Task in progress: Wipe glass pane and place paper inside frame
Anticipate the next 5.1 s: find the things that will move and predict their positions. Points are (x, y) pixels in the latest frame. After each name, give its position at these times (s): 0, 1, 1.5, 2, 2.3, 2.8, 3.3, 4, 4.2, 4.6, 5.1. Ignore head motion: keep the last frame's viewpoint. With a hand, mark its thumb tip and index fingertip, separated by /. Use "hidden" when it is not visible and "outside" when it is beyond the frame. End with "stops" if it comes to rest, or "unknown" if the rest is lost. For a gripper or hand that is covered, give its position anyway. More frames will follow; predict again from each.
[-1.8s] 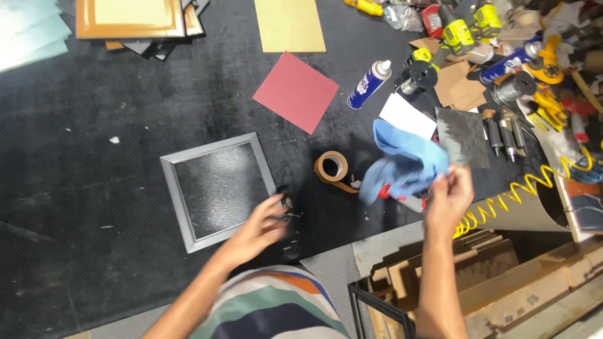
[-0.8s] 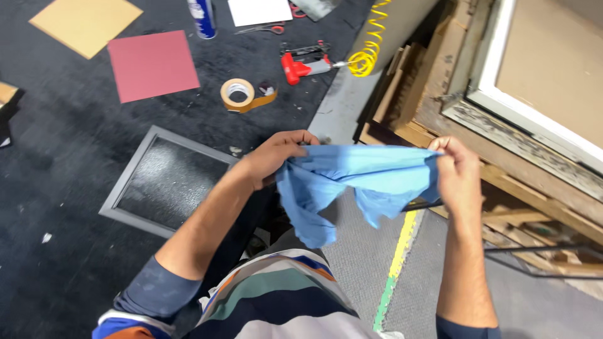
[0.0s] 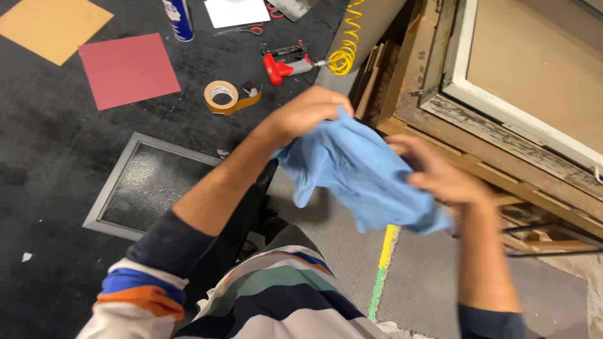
blue cleaning cloth: (356, 172) (478, 214) (433, 238) (352, 251) (301, 114) (123, 167) (120, 183) (131, 173) (185, 148) (207, 152) (100, 189)
left hand: (337, 117)/(345, 125) (228, 185)/(237, 170) (174, 208)/(187, 196) (146, 257)/(153, 246) (129, 272)/(130, 257) (133, 283)/(129, 275) (109, 227)/(81, 224) (117, 221)/(85, 216) (121, 222)/(88, 217) (119, 225)/(85, 218) (127, 230)/(111, 223)
right hand: (408, 179)/(386, 142) (445, 248)/(455, 236) (482, 221)/(496, 225) (371, 211)/(363, 209) (317, 119)/(313, 111) (201, 198)/(190, 206) (123, 226)/(104, 207) (145, 189)/(126, 184) (196, 172)/(190, 172) (227, 168)/(222, 164) (115, 211)/(112, 213)

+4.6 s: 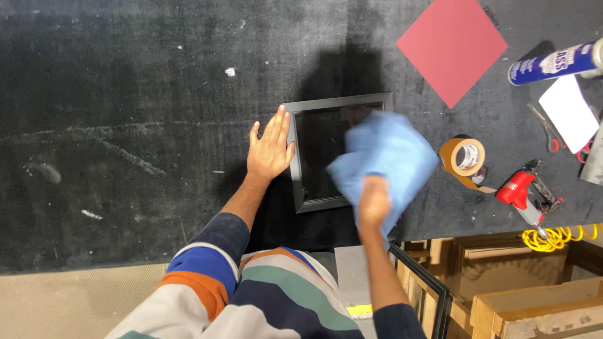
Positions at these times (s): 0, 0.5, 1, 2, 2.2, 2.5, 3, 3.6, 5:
blue cleaning cloth: (386, 162) (318, 105) (384, 118) (359, 91) (399, 92) (393, 136) (403, 156) (369, 126) (365, 134)
right hand: (378, 190)/(380, 183) (303, 129)/(300, 128) (370, 120)/(367, 119) (348, 115)/(342, 109) (388, 110)/(386, 112) (388, 151)/(384, 156) (399, 173)/(395, 163) (357, 132)/(365, 118) (367, 131)/(379, 118)

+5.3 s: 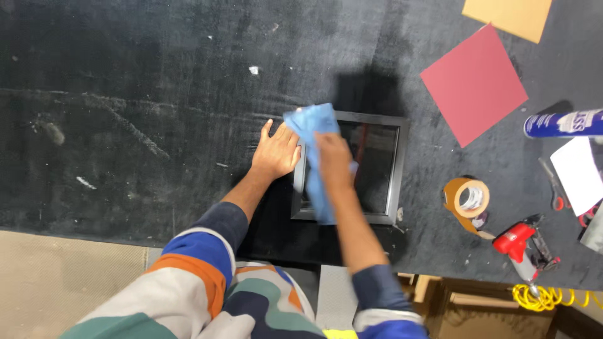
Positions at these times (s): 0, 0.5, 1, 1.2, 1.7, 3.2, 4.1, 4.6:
blue cleaning cloth: (317, 146) (315, 142) (310, 185) (312, 150) (310, 169) (298, 232) (318, 165) (306, 152)
right hand: (320, 145)/(315, 136) (320, 133)/(316, 124) (312, 179)/(303, 171) (315, 142)/(311, 135) (317, 164)/(306, 147) (299, 212)/(299, 208) (319, 162)/(319, 156) (311, 144)/(308, 136)

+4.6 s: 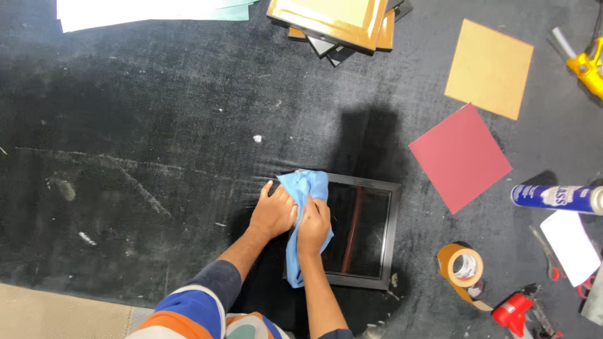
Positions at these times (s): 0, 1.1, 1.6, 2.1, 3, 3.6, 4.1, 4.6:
blue cleaning cloth: (303, 212) (305, 208) (309, 215) (397, 212) (327, 295) (314, 206) (308, 210) (342, 248)
left hand: (297, 207)/(295, 191) (297, 204)/(296, 193) (295, 207)/(302, 186) (296, 204)/(303, 179) (298, 205)/(304, 180) (302, 206)/(298, 193) (298, 207)/(304, 178) (294, 205)/(300, 178)
right hand: (309, 204)/(307, 197) (312, 199)/(310, 195) (314, 206)/(310, 210) (400, 201)/(394, 201) (334, 277)/(334, 268) (322, 198)/(320, 199) (311, 206)/(309, 202) (353, 248)/(351, 245)

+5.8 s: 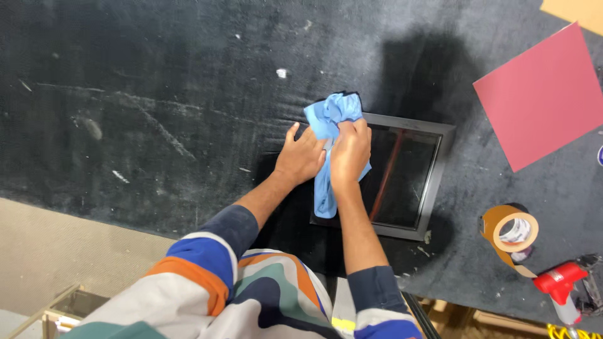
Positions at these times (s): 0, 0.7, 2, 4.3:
blue cleaning cloth: (334, 141) (428, 154) (405, 253) outside
grey picture frame with glass pane: (386, 175) (386, 175) (386, 175) (364, 227)
left hand: (324, 152)/(326, 135) (326, 149)/(333, 120) (323, 148)/(333, 120) (300, 218)/(292, 203)
right hand: (343, 130)/(340, 129) (450, 141)/(445, 140) (424, 256)/(426, 246) outside

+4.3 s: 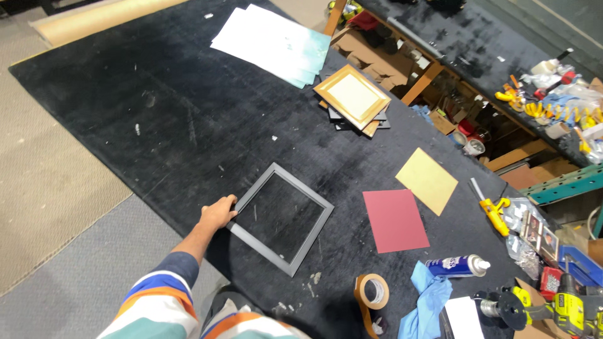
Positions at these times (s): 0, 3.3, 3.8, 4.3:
grey picture frame with glass pane: (280, 218) (296, 219) stops
right hand: (549, 277)/(528, 269) outside outside outside

